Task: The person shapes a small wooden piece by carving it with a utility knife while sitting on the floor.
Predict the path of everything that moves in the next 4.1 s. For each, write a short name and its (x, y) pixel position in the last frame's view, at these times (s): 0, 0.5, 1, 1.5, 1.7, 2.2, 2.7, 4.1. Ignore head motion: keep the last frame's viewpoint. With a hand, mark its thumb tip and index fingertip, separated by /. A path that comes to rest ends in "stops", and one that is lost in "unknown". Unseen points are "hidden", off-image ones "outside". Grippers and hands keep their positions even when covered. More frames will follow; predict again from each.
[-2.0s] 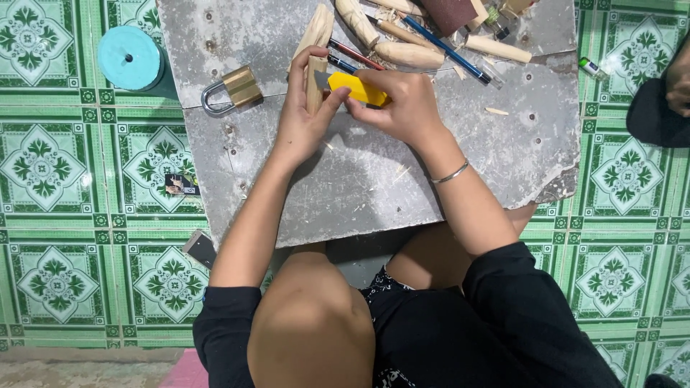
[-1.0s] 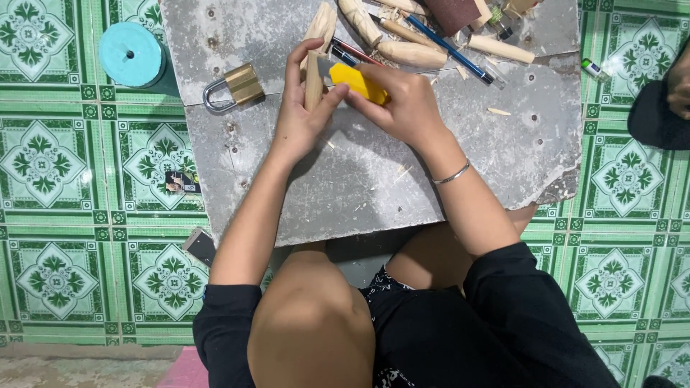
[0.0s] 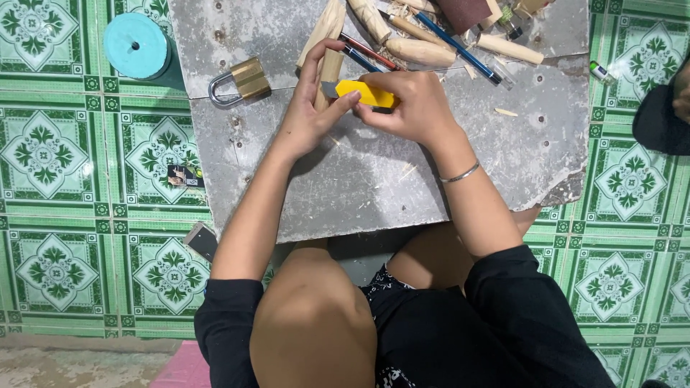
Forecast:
yellow utility knife: (365, 94) (363, 92) (367, 95) (369, 95) (370, 89) (371, 79) (365, 97) (371, 72)
short tapered wooden piece: (328, 79) (325, 76) (327, 81) (328, 84) (328, 85) (326, 86) (328, 86) (351, 53)
left hand: (354, 102)/(340, 44) (354, 99)/(335, 42) (356, 104)/(336, 51) (357, 105)/(338, 54) (357, 97)/(338, 54) (352, 83)/(333, 54) (356, 101)/(342, 53) (369, 59)/(352, 12)
right hand: (359, 107)/(362, 81) (358, 104)/(362, 80) (363, 107)/(367, 82) (362, 106)/(368, 84) (361, 102)/(371, 79) (361, 89)/(372, 66) (361, 107)/(364, 85) (371, 87)/(370, 68)

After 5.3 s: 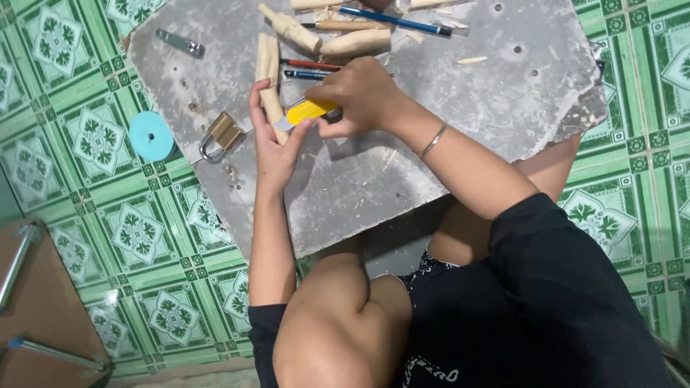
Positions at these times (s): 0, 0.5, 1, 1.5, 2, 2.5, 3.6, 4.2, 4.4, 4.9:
yellow utility knife: (310, 110) (305, 104) (304, 107) (305, 102) (306, 101) (304, 107) (312, 108) (310, 105) (310, 114) (307, 90)
left hand: (310, 124)/(266, 82) (302, 115)/(257, 79) (299, 125)/(250, 76) (301, 115)/(263, 82) (299, 113)/(266, 86) (291, 109)/(262, 88) (306, 122)/(269, 77) (301, 108)/(262, 73) (306, 113)/(266, 75) (303, 113)/(263, 74)
right hand: (320, 122)/(315, 100) (312, 113)/(309, 91) (312, 119)/(302, 98) (310, 114)/(304, 91) (309, 114)/(303, 89) (304, 120)/(299, 100) (317, 122)/(311, 101) (308, 118)/(304, 99) (311, 127)/(305, 109) (312, 103)/(304, 83)

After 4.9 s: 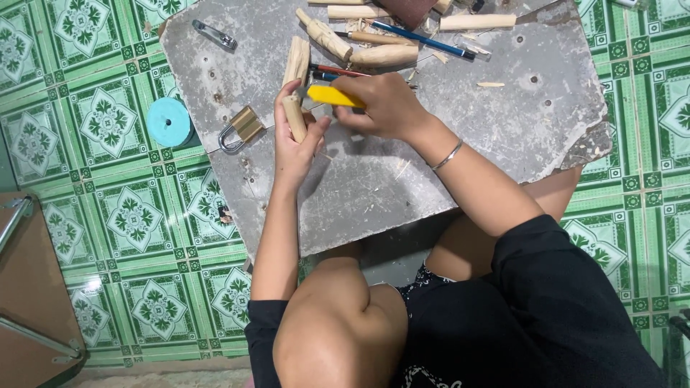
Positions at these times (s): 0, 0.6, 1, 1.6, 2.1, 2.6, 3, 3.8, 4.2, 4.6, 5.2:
yellow utility knife: (336, 97) (334, 125) (332, 121) (339, 101) (334, 125) (350, 72) (335, 124) (335, 119) (334, 108) (338, 97) (334, 110)
left hand: (328, 119)/(296, 79) (275, 106)/(296, 83) (277, 105)/(299, 82) (276, 106)/(297, 79) (261, 107)/(298, 77) (264, 112)/(307, 86) (254, 109)/(288, 71) (254, 109)/(287, 76) (255, 108)/(291, 79) (259, 107)/(290, 79) (322, 114)/(292, 77)
right hand: (339, 110)/(334, 90) (330, 137)/(328, 118) (329, 132)/(327, 111) (331, 114)/(330, 89) (329, 137)/(325, 114) (342, 85)/(346, 69) (334, 130)/(331, 112) (328, 131)/(330, 112) (327, 120)/(328, 101) (330, 110)/(333, 90) (329, 123)/(329, 104)

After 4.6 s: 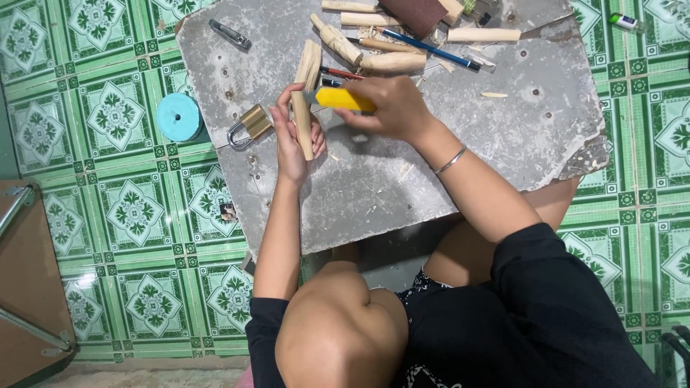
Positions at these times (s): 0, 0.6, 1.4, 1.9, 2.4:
yellow utility knife: (345, 100) (341, 113) (342, 112) (341, 111) (342, 126)
left hand: (268, 108)/(299, 82) (329, 117)/(301, 80) (332, 116)/(305, 84) (330, 113)/(297, 81) (324, 126)/(292, 95)
right hand: (337, 113)/(341, 94) (336, 126)/(337, 107) (336, 124)/(338, 105) (337, 121)/(339, 105) (342, 135)/(341, 118)

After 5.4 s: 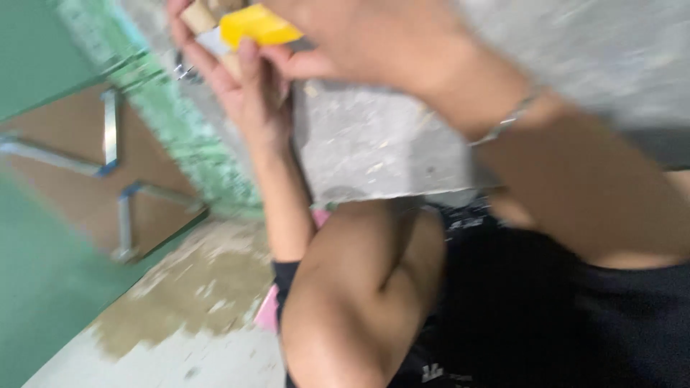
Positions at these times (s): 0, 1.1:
short tapered wooden piece: (218, 43) (245, 44)
left hand: (254, 44)/(179, 11) (276, 43)/(209, 4)

